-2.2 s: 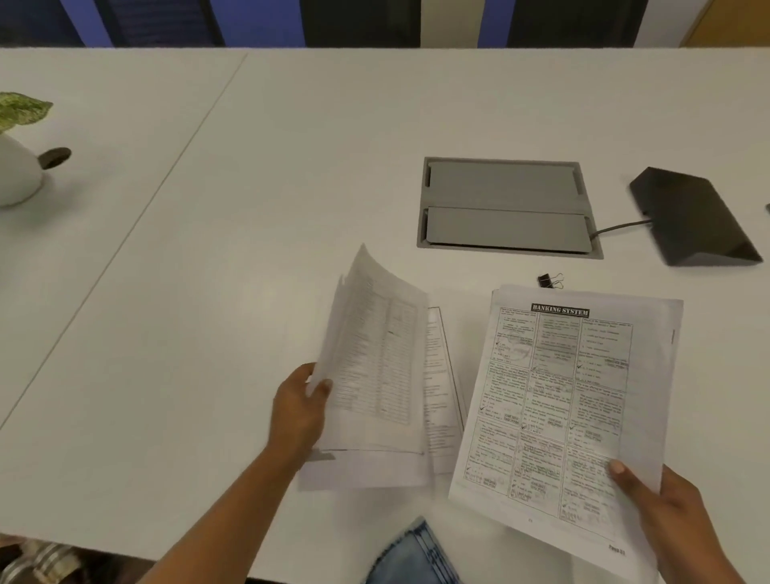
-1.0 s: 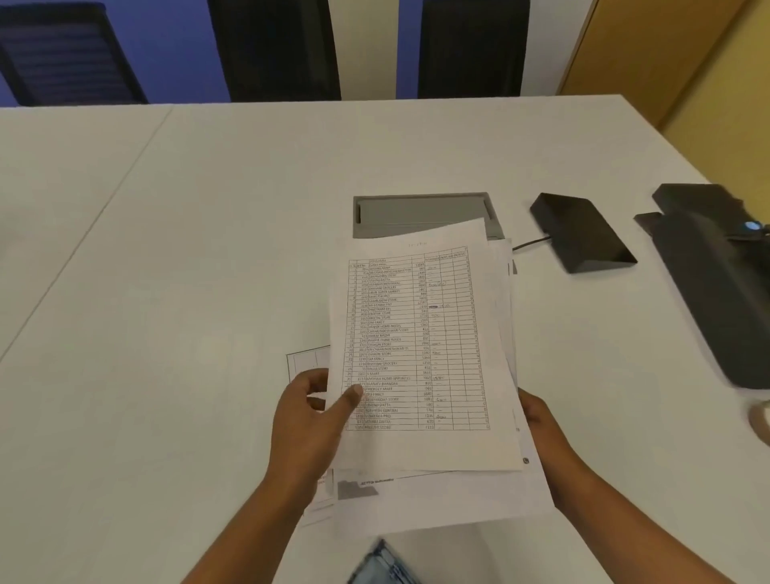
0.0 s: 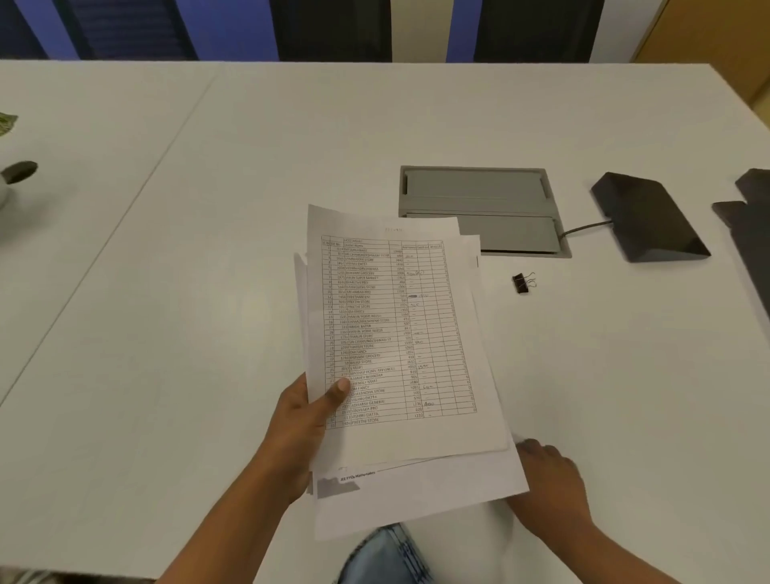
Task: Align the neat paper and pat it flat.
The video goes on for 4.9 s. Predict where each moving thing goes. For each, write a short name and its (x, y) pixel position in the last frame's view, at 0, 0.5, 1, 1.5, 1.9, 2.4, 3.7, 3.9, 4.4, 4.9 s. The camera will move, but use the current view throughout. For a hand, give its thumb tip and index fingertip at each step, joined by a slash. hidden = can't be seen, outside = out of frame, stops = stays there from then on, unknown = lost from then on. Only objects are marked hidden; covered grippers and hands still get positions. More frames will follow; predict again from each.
stack of printed papers: (403, 361) (398, 370) (369, 369) (367, 366) (390, 375) (400, 367) (464, 302) (464, 279) (459, 309) (453, 296)
bordered timetable sheet: (442, 364) (493, 385) (485, 381) (515, 300) (397, 335) (395, 363) (447, 314) (448, 293) (453, 297) (448, 291)
left hand: (350, 380)/(354, 365) (344, 386)/(347, 371) (325, 387)/(325, 375) (330, 384)/(330, 372) (349, 386)/(358, 382) (342, 393)/(341, 413) (409, 313)/(405, 325) (422, 319)/(409, 288) (404, 257)/(429, 267) (422, 299)/(413, 275)
right hand: (509, 483)/(510, 484) (501, 471)/(525, 464) (552, 455)/(550, 454) (600, 423)/(587, 397) (490, 439)/(481, 420) (537, 430)/(543, 427) (488, 327)/(492, 302) (493, 316)/(506, 284) (496, 312)/(500, 284) (481, 319)/(484, 289)

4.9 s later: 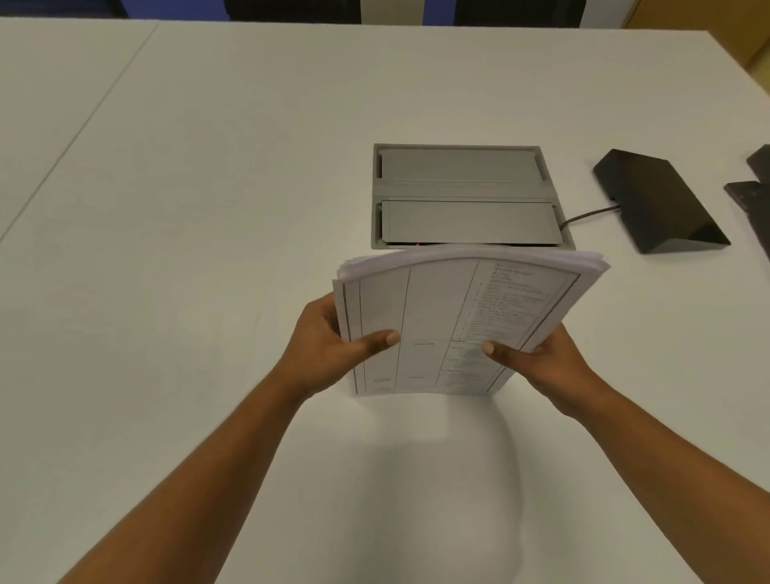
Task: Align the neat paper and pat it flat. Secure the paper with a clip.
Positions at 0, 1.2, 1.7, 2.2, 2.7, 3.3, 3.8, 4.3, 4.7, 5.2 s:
stack of printed papers: (445, 317) (444, 327) (449, 316) (437, 348) (431, 401) (429, 399) (425, 399) stops
bordered timetable sheet: (443, 325) (441, 336) (446, 325) (435, 352) (431, 401) (429, 399) (425, 399) stops
black binder clip: (523, 282) (523, 282) (523, 282) (523, 282) (523, 282) (520, 281) (486, 286) (409, 291) (404, 288) (398, 298)
left hand: (404, 326)/(390, 289) (407, 350)/(387, 332) (394, 354)/(380, 335) (400, 361)/(391, 355) (378, 334)/(377, 314) (377, 337)/(382, 322) stops
right hand: (483, 344)/(486, 303) (470, 366)/(489, 336) (481, 360)/(498, 326) (476, 376)/(474, 357) (466, 418)/(459, 401) (529, 272)/(540, 276) (495, 284)/(497, 284) (421, 302)/(418, 275) (421, 283)/(418, 274) (413, 287)/(403, 283)

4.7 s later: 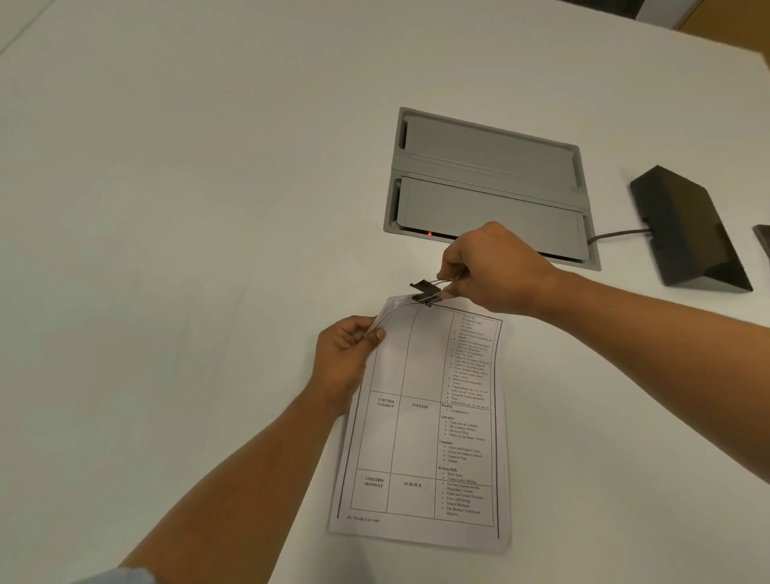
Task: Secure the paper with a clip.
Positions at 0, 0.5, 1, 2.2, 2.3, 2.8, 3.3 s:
stack of printed papers: (427, 419) (426, 417) (427, 415) (430, 420) (437, 426) (437, 358) (433, 367)
bordered timetable sheet: (427, 419) (426, 417) (427, 415) (430, 420) (437, 426) (437, 358) (433, 367)
black binder clip: (427, 291) (416, 301) (414, 300) (387, 293) (393, 301) (411, 248) (400, 257)
left hand: (381, 334)/(385, 322) (383, 332)/(386, 322) (382, 333)/(385, 321) (370, 334)/(368, 325) (373, 341)/(377, 337) (378, 366)/(353, 350) (397, 415)/(367, 355)
right hand: (445, 287)/(443, 276) (434, 290)/(423, 282) (432, 290)/(422, 279) (484, 392)/(476, 383) (486, 392)/(484, 384) (491, 373)/(503, 354) (470, 405)/(493, 362)

